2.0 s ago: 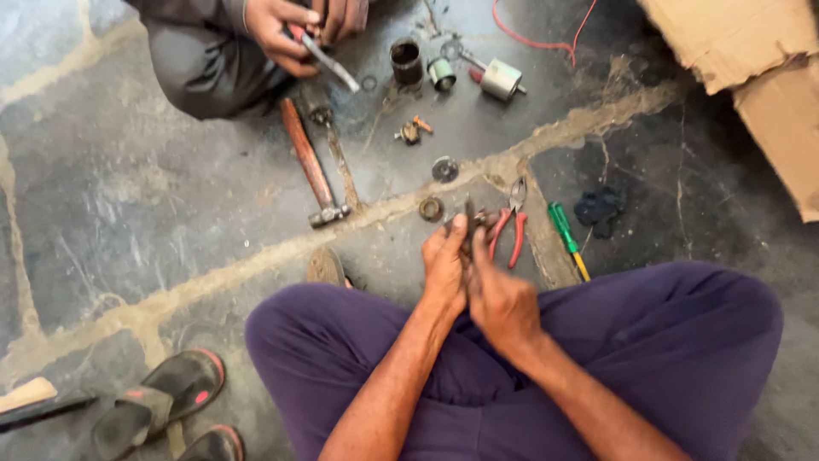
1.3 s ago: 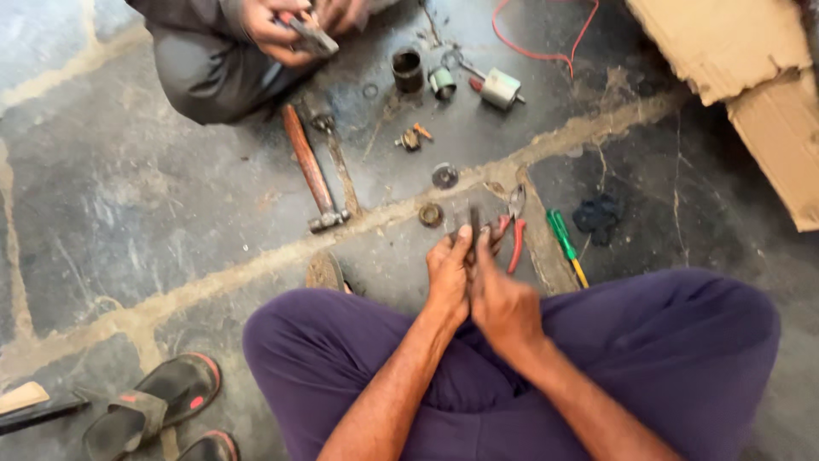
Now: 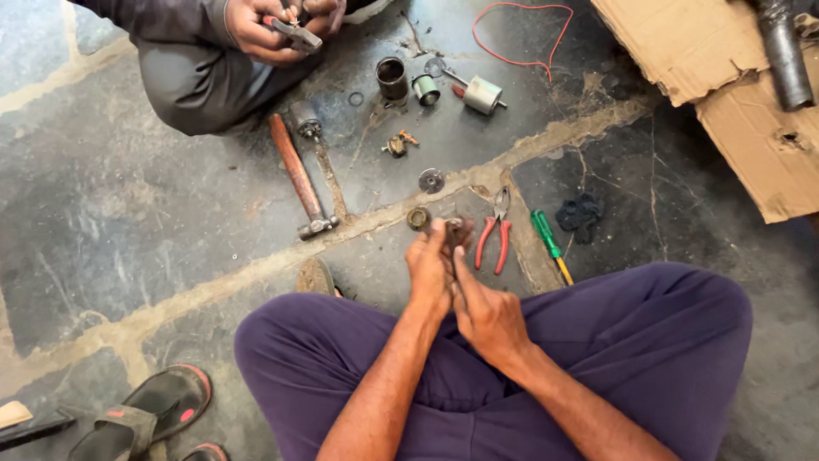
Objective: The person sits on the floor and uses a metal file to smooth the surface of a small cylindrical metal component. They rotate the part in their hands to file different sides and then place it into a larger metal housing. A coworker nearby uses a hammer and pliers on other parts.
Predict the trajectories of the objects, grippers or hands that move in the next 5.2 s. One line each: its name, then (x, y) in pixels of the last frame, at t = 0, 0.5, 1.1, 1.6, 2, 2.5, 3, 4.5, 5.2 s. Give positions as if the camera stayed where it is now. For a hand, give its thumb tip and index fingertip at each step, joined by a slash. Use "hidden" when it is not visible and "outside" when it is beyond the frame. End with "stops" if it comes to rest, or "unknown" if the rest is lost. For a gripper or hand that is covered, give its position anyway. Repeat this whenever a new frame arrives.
flat metal file: (453, 259) (466, 248) (470, 256) (474, 261) (478, 266) (474, 236) (478, 226) (477, 233) (492, 229)
small metal part with copper contact: (458, 227) (451, 220) (467, 223) (451, 228) (464, 222) (461, 216) (467, 211) (465, 216) hidden
left hand: (441, 225)/(454, 228) (436, 218)/(454, 219) (447, 218)/(462, 221) (436, 221)/(444, 221) (446, 214)/(456, 218) (446, 211)/(462, 215) (456, 212)/(462, 207) (460, 215)/(462, 214) (473, 228)/(472, 228)
right hand: (459, 282)/(462, 240) (477, 281)/(474, 242) (475, 270)/(479, 238) (776, 194)/(813, 167) (485, 273)/(482, 241) (480, 251)/(484, 222) (486, 265)/(488, 219) (480, 266)/(488, 228) (484, 255)/(500, 219)

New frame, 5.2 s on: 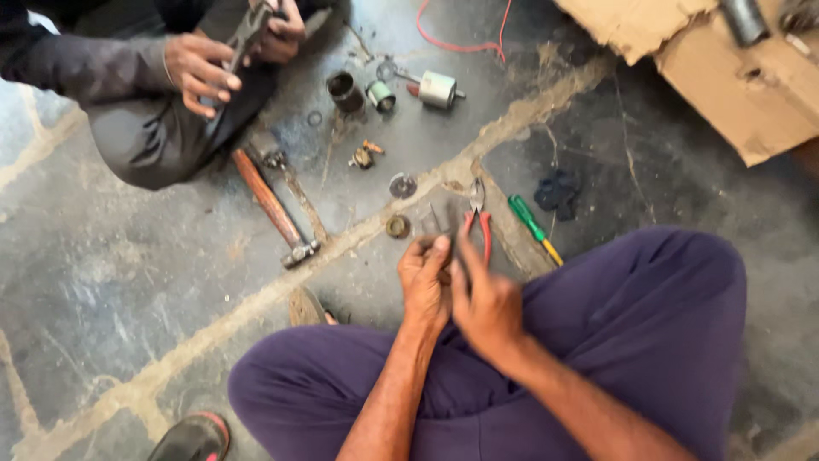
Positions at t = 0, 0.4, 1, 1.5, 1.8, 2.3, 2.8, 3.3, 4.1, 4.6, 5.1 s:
flat metal file: (454, 237) (451, 223) (453, 229) (447, 242) (449, 244) (440, 261) (452, 233) (449, 242) (438, 257) (436, 254) (446, 255)
left hand: (442, 236)/(441, 235) (440, 240)/(444, 240) (439, 235)/(441, 233) (437, 235)/(437, 234) (439, 231)/(438, 231) (438, 233)/(438, 232) (443, 242)/(444, 241) (439, 244)/(439, 243) (432, 234)/(433, 233) (435, 242)/(437, 243) (432, 251)/(428, 252)
right hand: (452, 264)/(460, 225) (452, 265)/(462, 225) (451, 266)/(464, 223) (446, 270)/(456, 226) (447, 273)/(456, 231) (443, 273)/(452, 230) (458, 271)/(465, 231) (449, 271)/(455, 230) (442, 275)/(450, 230) (444, 291)/(452, 245) (442, 290)/(450, 241)

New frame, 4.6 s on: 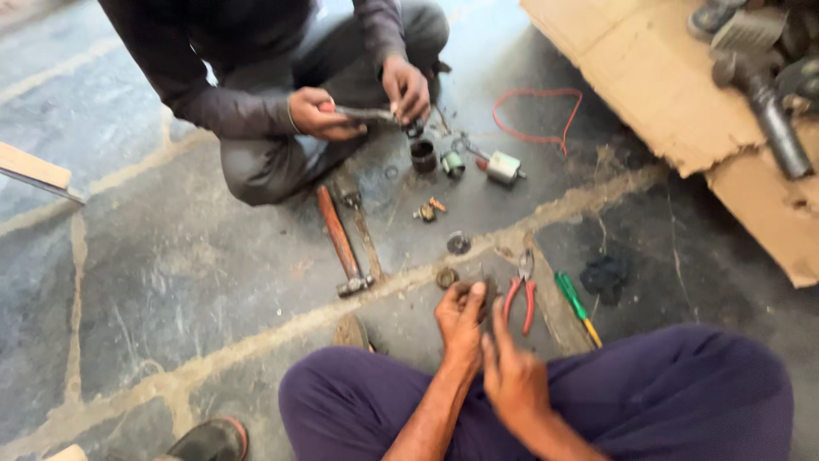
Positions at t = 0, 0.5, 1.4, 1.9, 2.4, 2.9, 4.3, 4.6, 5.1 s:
flat metal file: (490, 303) (498, 307) (388, 304) (462, 287) (427, 304) (437, 292) (503, 269) (514, 263) (514, 273)
small metal part with copper contact: hidden hidden hidden hidden (435, 304) (446, 294) (488, 268) (496, 273) (495, 267)
left hand: (488, 294)/(489, 296) (482, 302)/(477, 303) (397, 301)/(399, 295) outside (321, 298)/(332, 282) (418, 288)/(419, 274) (490, 279)/(496, 263) (500, 273)/(506, 267) (491, 267)/(495, 259)
right hand: (490, 339)/(506, 299) (488, 338)/(505, 296) (435, 335)/(445, 312) (430, 378)/(435, 359) (433, 367)/(439, 347) (432, 365)/(438, 343) (504, 290)/(499, 286) (512, 287)/(505, 281) (517, 291)/(522, 266)

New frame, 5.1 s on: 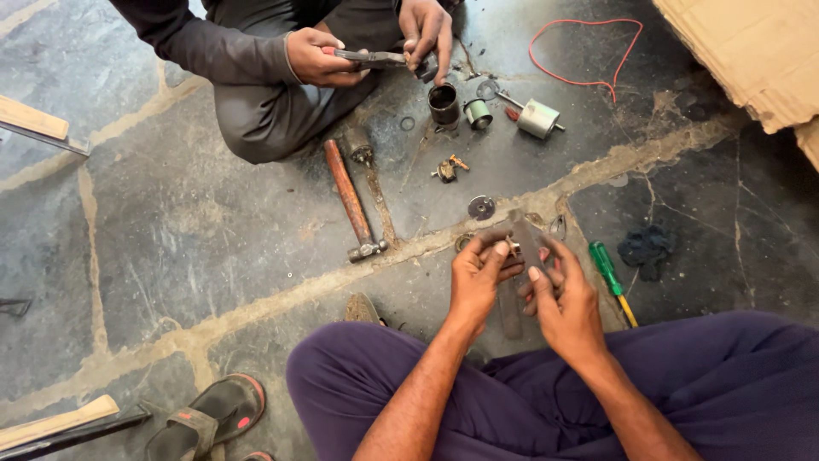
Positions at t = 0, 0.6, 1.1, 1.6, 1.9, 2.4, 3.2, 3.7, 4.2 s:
flat metal file: (531, 254) (517, 259) (504, 271) (502, 270) (494, 276) (502, 248) (494, 262) (497, 267) (510, 250)
small metal part with copper contact: (509, 245) (496, 247) (486, 245) (485, 251) (481, 254) (490, 260) hidden hidden hidden
left hand: (504, 245)/(510, 235) (495, 248)/(500, 236) (475, 240)/(483, 234) (489, 252)/(491, 251) (485, 250)/(484, 249) (496, 263)/(496, 258) (487, 251)/(486, 253) (490, 248)/(492, 249) (505, 243)/(507, 240)
right hand: (533, 275)/(540, 245) (524, 285)/(529, 248) (509, 300)/(511, 258) (508, 296)/(512, 252) (502, 298)/(506, 257) (509, 288)/(510, 251) (494, 306)/(509, 253) (501, 294)/(514, 246) (517, 285)/(530, 239)

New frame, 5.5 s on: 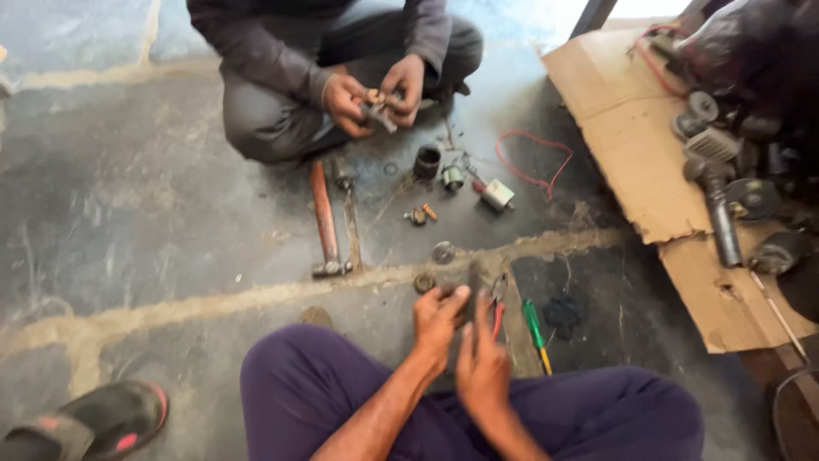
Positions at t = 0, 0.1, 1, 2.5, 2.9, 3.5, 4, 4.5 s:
flat metal file: (473, 295) (461, 325) (483, 304) (458, 316) (485, 293) stops
right hand: (467, 341)/(483, 305) (463, 342)/(479, 305) (468, 336)/(484, 300) (466, 339)/(479, 304) (470, 329)/(482, 299) (466, 341)/(479, 308) (481, 317)/(495, 284) (471, 328)/(486, 290)

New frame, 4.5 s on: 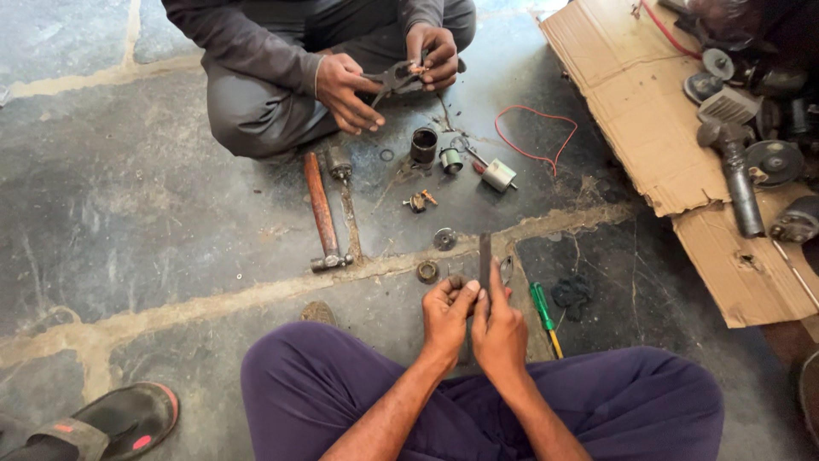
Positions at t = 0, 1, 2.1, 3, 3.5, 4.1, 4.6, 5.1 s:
flat metal file: (485, 268) (463, 308) (491, 294) (482, 298) (486, 306) (481, 307) (483, 280) (452, 301)
small metal part with copper contact: (466, 284) hidden (468, 265) (464, 276) (471, 287) (469, 282) hidden hidden
left hand: (468, 279)/(469, 279) (453, 277)/(456, 279) (459, 275)/(469, 258) (455, 279)/(455, 272) (468, 297)/(466, 298) outside outside (231, 232)/(241, 232)
right hand: (475, 304)/(489, 266) (454, 339)/(475, 298) (490, 330)/(508, 290) (478, 330)/(493, 295) (483, 320)/(494, 284) (491, 331)/(496, 301) (454, 307)/(464, 268) (429, 305)/(440, 266)

